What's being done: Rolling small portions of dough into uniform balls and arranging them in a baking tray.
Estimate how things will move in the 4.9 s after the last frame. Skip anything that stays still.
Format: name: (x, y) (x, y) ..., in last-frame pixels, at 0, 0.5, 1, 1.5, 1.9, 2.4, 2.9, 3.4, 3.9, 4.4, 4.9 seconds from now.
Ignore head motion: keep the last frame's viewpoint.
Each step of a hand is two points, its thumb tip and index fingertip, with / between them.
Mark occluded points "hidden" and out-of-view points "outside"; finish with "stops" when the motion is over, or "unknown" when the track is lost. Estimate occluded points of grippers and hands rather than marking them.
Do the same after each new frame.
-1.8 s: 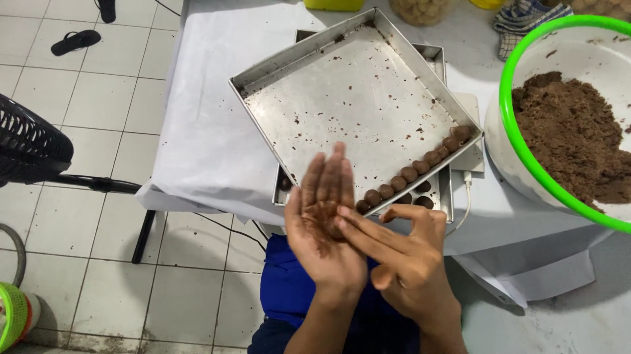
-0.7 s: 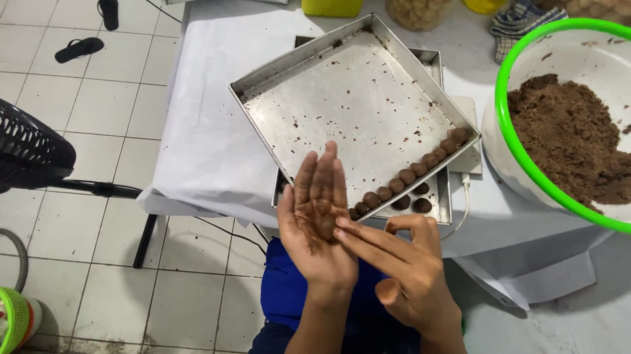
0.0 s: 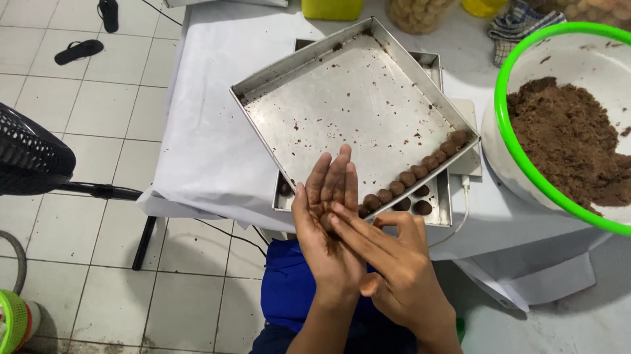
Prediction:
smooth chocolate dough ball: (328, 222) (331, 226) (335, 222) (340, 218) (337, 225) (334, 225) (331, 224) (339, 218) (344, 218) (349, 217) (334, 234)
left hand: (298, 190)/(330, 154) (296, 189)/(324, 154) (290, 191)/(320, 151) (300, 194)/(341, 158) (292, 197)/(330, 154) (302, 190)/(329, 150) (292, 194)/(320, 153) (311, 191)/(348, 153) (303, 192)/(336, 153) (325, 187)/(366, 154) (293, 194)/(327, 155)
right hand: (350, 282)/(336, 223) (353, 288)/(335, 228) (351, 301)/(327, 237) (349, 250)/(344, 212) (430, 337)/(349, 231) (408, 330)/(331, 237) (428, 324)/(341, 235) (412, 314)/(345, 222) (410, 340)/(336, 248) (402, 302)/(360, 221) (397, 334)/(341, 238)

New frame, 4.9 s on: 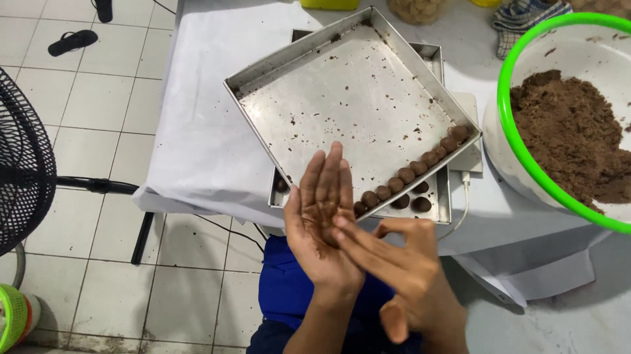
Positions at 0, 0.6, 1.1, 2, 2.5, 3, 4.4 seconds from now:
smooth chocolate dough ball: (331, 235) (330, 226) (329, 223) (328, 219) (336, 227) (337, 229) hidden
left hand: (289, 194)/(323, 153) (295, 192)/(330, 155) (309, 191)/(344, 151) (297, 182)/(329, 147) (310, 187)/(355, 152) (315, 187)/(358, 152) (299, 194)/(343, 155)
right hand: (395, 339)/(339, 238) (398, 309)/(344, 238) (362, 322)/(331, 237) (363, 239)/(374, 197) (358, 253)/(339, 227) (355, 251)/(339, 222) (334, 244)/(313, 229)

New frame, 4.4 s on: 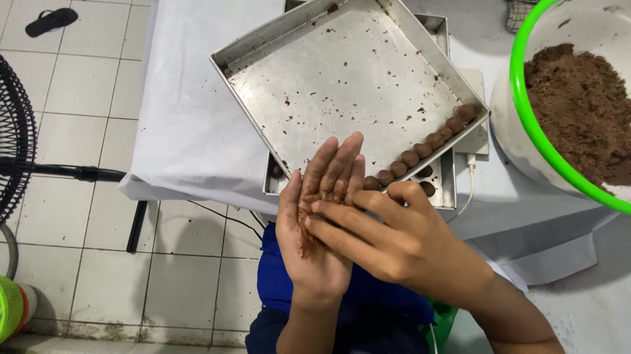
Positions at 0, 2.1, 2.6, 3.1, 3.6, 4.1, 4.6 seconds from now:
left hand: (293, 182)/(340, 140) (236, 187)/(268, 135) (259, 167)/(297, 120) (256, 167)/(290, 120) stops

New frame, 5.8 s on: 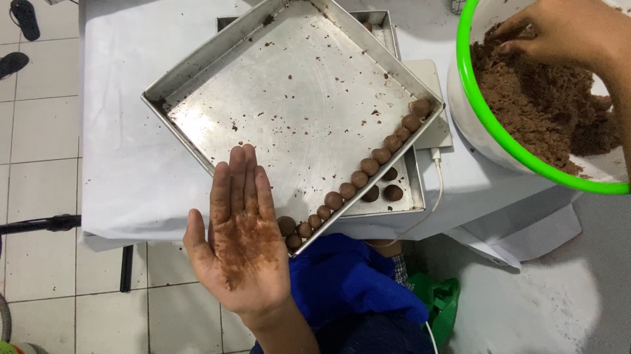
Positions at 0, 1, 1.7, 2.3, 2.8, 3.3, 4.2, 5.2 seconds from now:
left hand: (194, 220)/(226, 164) (194, 218)/(224, 167) (192, 220)/(224, 169) (189, 218)/(221, 167) (188, 217)/(213, 172) (188, 217)/(209, 175) (189, 216)/(207, 180) (189, 217)/(213, 179)
right hand: (509, 53)/(507, 34) (528, 65)/(503, 39) (506, 42)/(500, 25) (501, 43)/(502, 26) (509, 48)/(510, 30) (524, 55)/(505, 41) (516, 64)/(500, 46) (504, 33)/(517, 14)

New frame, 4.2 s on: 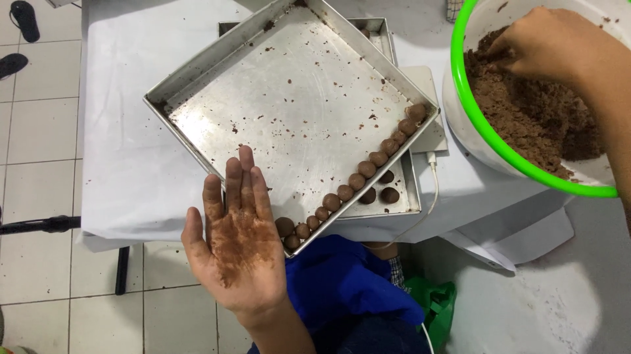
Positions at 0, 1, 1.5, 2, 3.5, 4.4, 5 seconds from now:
rough lump of chocolate dough: hidden hidden hidden (462, 66) hidden (309, 267) (295, 259)
left hand: (194, 215)/(213, 178) (194, 215)/(220, 177) (221, 211)/(252, 167) (256, 209)/(290, 162) (275, 228)/(302, 190) (270, 222)/(286, 193) (255, 213)/(262, 186)
right hand: (514, 66)/(498, 49) (502, 36)/(514, 19) (520, 36)/(517, 18) (485, 74)/(462, 60) (328, 287)/(292, 274) (358, 251)/(323, 212) (499, 75)/(496, 50)

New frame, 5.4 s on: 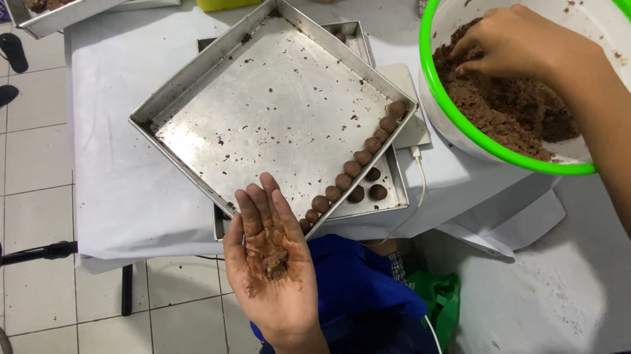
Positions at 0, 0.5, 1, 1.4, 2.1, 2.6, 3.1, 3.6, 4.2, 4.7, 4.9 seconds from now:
rough lump of chocolate dough: (276, 264) (272, 267) (270, 269) (269, 270) (267, 271) stops
left hand: (235, 222)/(240, 196) (231, 227)/(236, 200) (231, 227)/(235, 201) (228, 228)/(234, 202) (228, 229)/(233, 203) (225, 231)/(231, 205) (226, 232)/(230, 206) (227, 232)/(232, 205) (223, 233)/(229, 208) stops
right hand: (469, 71)/(464, 52) (476, 69)/(465, 55) (468, 58)/(462, 41) (455, 71)/(450, 56) (457, 86)/(452, 72) (461, 87)/(462, 81) (460, 86)/(456, 71) (455, 78)/(450, 56) (456, 78)/(454, 60) (472, 74)/(464, 69) (473, 81)/(463, 72)

